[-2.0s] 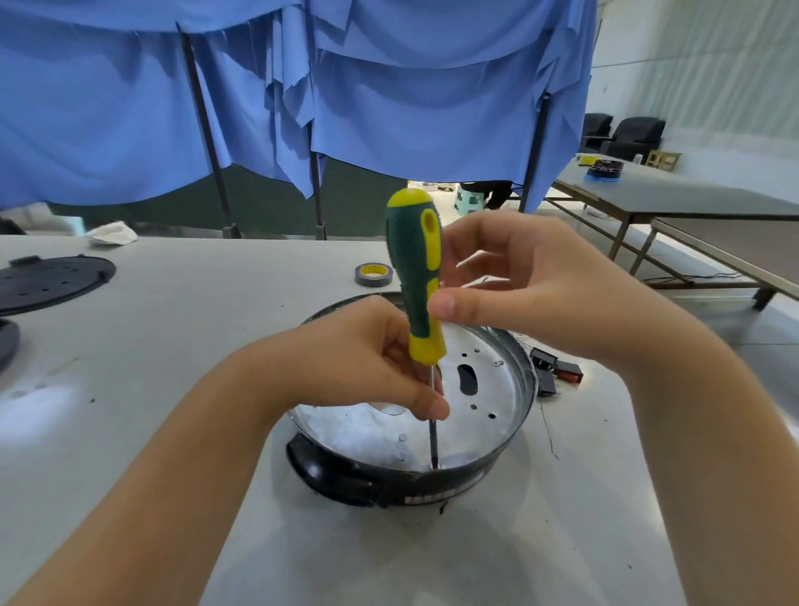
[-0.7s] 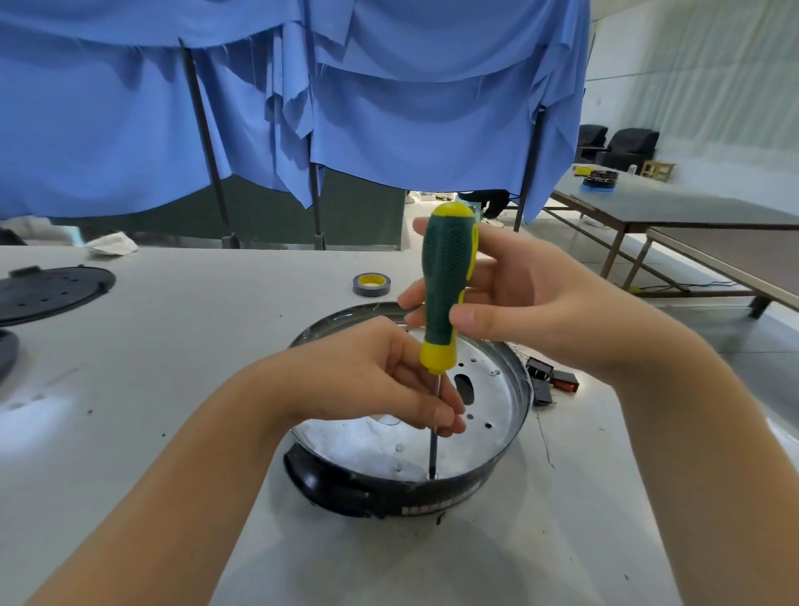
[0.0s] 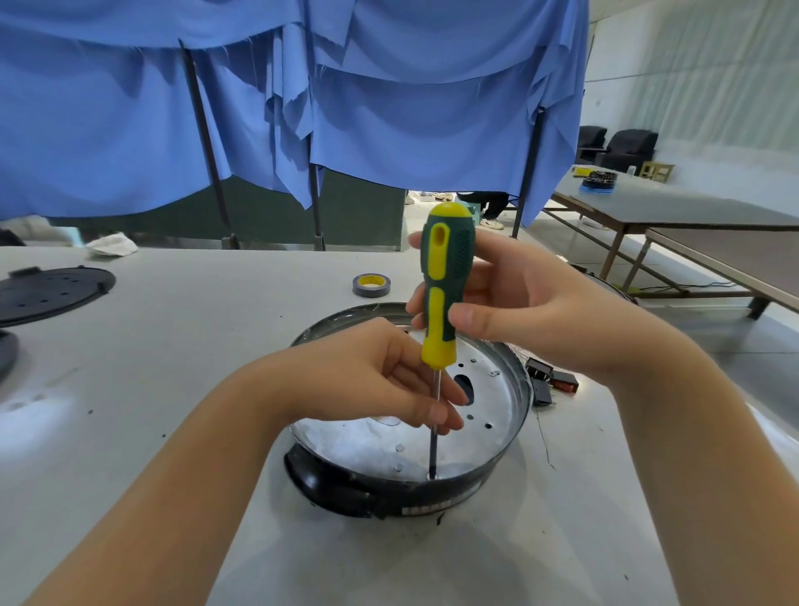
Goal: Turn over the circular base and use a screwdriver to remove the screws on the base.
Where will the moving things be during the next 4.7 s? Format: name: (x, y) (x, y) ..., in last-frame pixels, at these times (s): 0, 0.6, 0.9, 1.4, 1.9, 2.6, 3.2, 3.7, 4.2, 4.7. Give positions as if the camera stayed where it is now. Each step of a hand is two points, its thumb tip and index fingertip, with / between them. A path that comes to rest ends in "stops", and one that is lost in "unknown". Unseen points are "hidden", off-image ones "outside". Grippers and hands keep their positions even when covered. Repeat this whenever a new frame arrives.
green and yellow screwdriver: (439, 337) (445, 341) (446, 341) (451, 340) (453, 342) (451, 339) (445, 339) (457, 338) stops
left hand: (442, 418)/(463, 406) (466, 425)/(448, 410) (441, 427)/(460, 417) (465, 430)/(446, 412) (465, 424)/(459, 410) (466, 425)/(455, 414) (465, 418)/(458, 409) (461, 426)/(454, 410) (462, 417)/(462, 407) (456, 415)/(472, 399)
right hand: (441, 316)/(411, 262) (446, 328)/(418, 255) (457, 320)/(412, 248) (444, 345)/(416, 269) (436, 349)/(406, 268) (434, 349)/(407, 270) (436, 336)/(417, 275) (438, 331)/(417, 263) (455, 328)/(423, 242) (448, 327)/(431, 250)

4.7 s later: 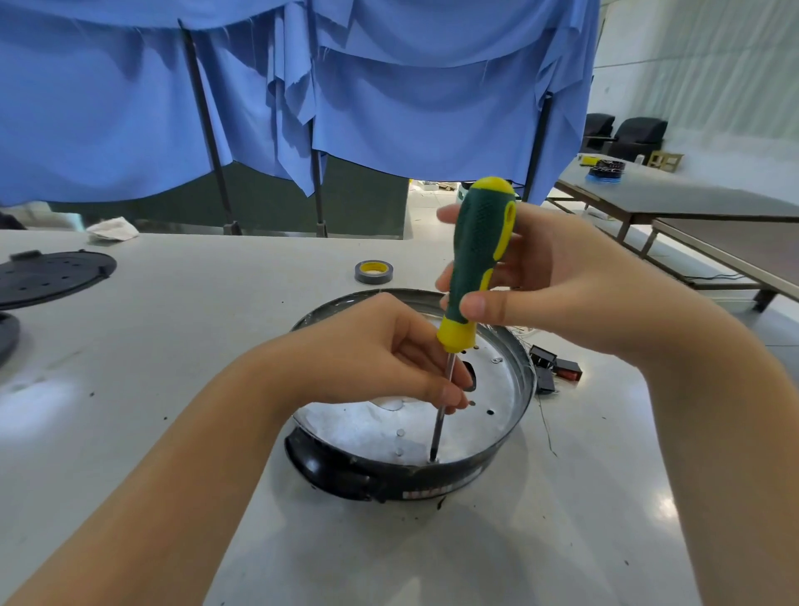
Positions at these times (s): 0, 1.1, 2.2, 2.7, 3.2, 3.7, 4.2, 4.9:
green and yellow screwdriver: (461, 320) (437, 290) (395, 289) (403, 306) (405, 308) (405, 305) (406, 306) (431, 288)
long silver screw: (432, 461) (432, 459) (421, 459) (439, 428) (458, 394) (512, 398) (546, 400) (542, 397)
left hand: (459, 400)/(476, 385) (443, 373)/(449, 360) (380, 315)/(396, 328) (384, 322)/(399, 338) (386, 323)/(398, 341) (385, 323)/(398, 341) (387, 322)/(399, 339) (409, 308)/(423, 329)
right hand: (453, 310)/(436, 231) (462, 310)/(434, 227) (409, 451)/(435, 448) (413, 444)/(427, 445) (468, 374)/(460, 382) (566, 339)/(569, 337) (566, 400)/(564, 400) (461, 268)/(467, 292)

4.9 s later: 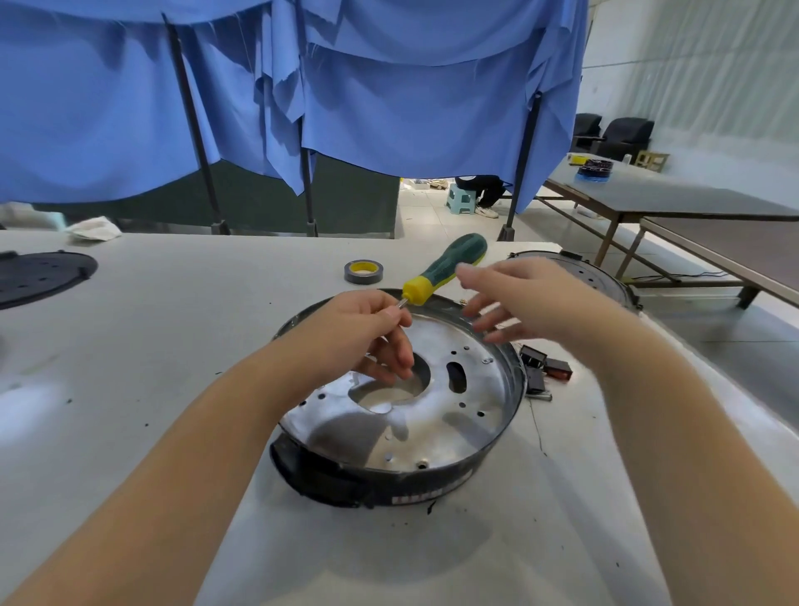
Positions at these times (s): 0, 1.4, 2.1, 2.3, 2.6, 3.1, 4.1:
green and yellow screwdriver: (419, 289) (511, 271) (473, 302) (434, 400) (399, 461) (387, 474) (562, 349)
round black base with metal interior: (398, 396) (386, 378) (378, 355) (378, 349) (375, 348) (376, 349) (381, 370)
left hand: (397, 309)/(412, 330) (392, 427)/(395, 422) (396, 384)/(389, 368) (409, 381)/(380, 366) (394, 377)/(378, 362) (396, 378)/(381, 361) (398, 442)/(390, 423)
right hand: (450, 268)/(456, 292) (507, 230)/(509, 244) (471, 367)/(456, 349) (382, 469)/(438, 447) (384, 481)/(388, 460) (387, 461)/(387, 455) (555, 386)/(555, 380)

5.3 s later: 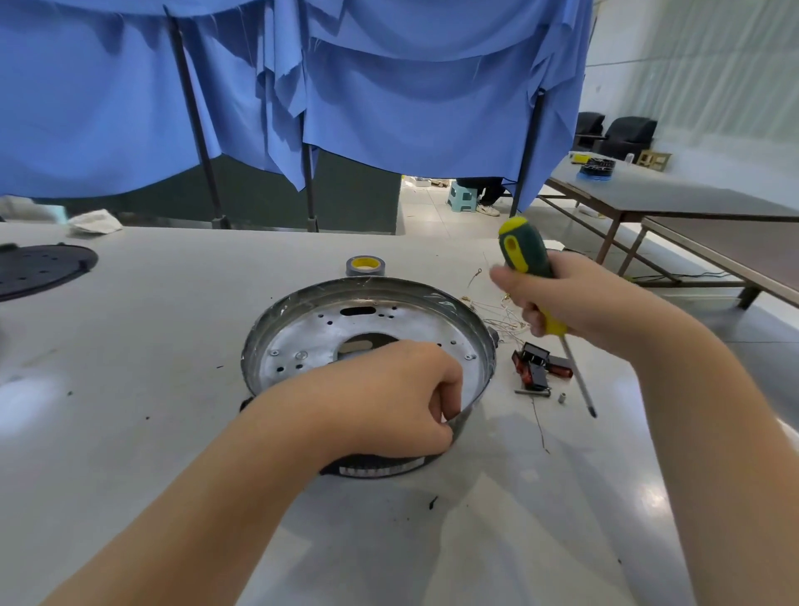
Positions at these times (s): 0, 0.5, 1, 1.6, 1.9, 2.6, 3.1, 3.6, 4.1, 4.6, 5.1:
green and yellow screwdriver: (549, 315) (560, 257) (510, 272) (506, 304) (494, 308) (485, 311) (481, 312) (464, 313) stops
round black base with metal interior: (370, 376) (362, 385) (378, 388) (383, 398) (379, 394) (376, 392) stops
silver screw: hidden hidden (469, 436) (469, 436) (469, 436) (469, 436) (431, 451) (431, 454) stops
left hand: (448, 422)/(451, 419) (495, 425)/(494, 389) (424, 470)/(442, 456) (464, 491)/(442, 472) (439, 481)/(423, 466) (424, 486)/(406, 470) (420, 482)/(403, 471) stops
right hand: (482, 271)/(498, 291) (602, 149)/(548, 189) (538, 160)/(498, 206) (452, 217)/(489, 249) (442, 225)/(479, 260) (439, 218)/(472, 261) (436, 225)/(468, 267) (410, 234)/(440, 275) (443, 203)/(448, 201) (456, 202)/(457, 220) (506, 211)/(468, 184)

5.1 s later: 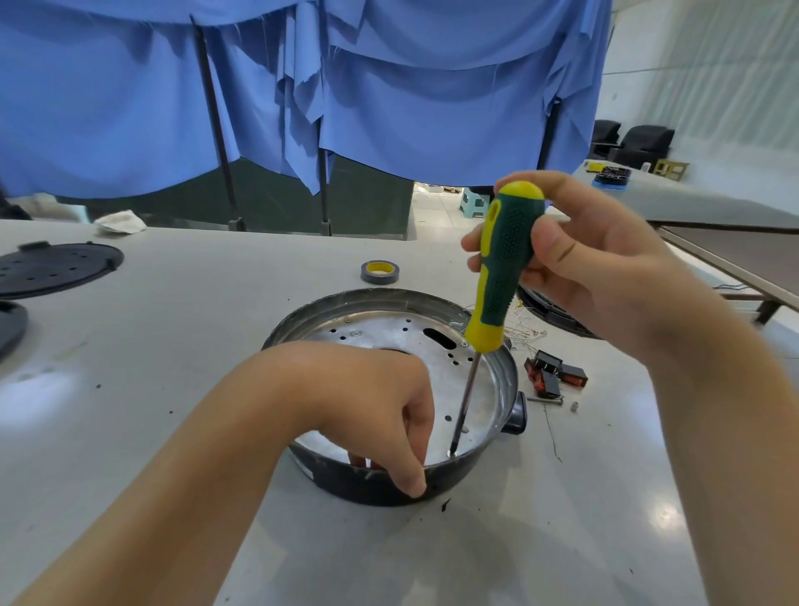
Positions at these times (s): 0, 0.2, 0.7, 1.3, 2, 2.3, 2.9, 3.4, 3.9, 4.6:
left hand: (436, 482)/(419, 473) (435, 483)/(416, 473) (433, 481)/(415, 472) (432, 483)/(413, 471) (435, 481)/(414, 471) (434, 483)/(413, 472) (450, 481)/(428, 465) (469, 392)/(482, 379) (486, 400)/(478, 387) (473, 394)/(488, 383)
right hand: (527, 223)/(490, 196) (522, 219)/(480, 199) (504, 217)/(484, 188) (471, 225)/(467, 186) (484, 228)/(483, 184) (517, 221)/(487, 183) (522, 223)/(501, 182) (516, 233)/(486, 190) (460, 236)/(475, 204) (507, 264)/(474, 198)

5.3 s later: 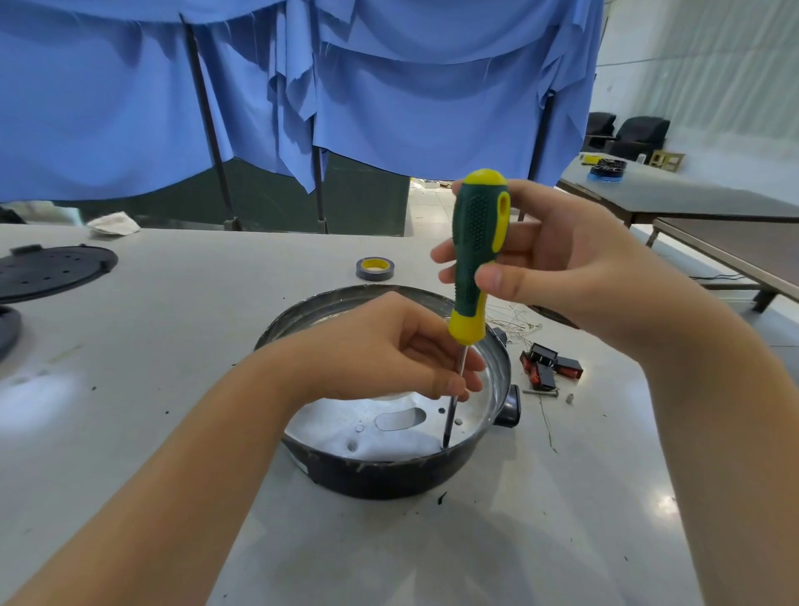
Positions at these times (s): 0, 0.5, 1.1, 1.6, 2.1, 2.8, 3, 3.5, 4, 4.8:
left hand: (461, 389)/(482, 370) (465, 391)/(471, 383) (478, 392)/(456, 382) (468, 394)/(471, 389) (463, 392)/(476, 385) (472, 389)/(461, 382) (457, 390)/(468, 384) (465, 396)/(471, 385) (470, 401)/(462, 389) (480, 405)/(452, 392)
right hand: (483, 281)/(452, 206) (454, 287)/(443, 236) (457, 301)/(443, 255) (465, 298)/(435, 225) (481, 300)/(447, 219) (476, 301)/(438, 238) (470, 302)/(435, 235) (473, 303)/(441, 235) (459, 311)/(442, 233) (459, 320)/(429, 242)

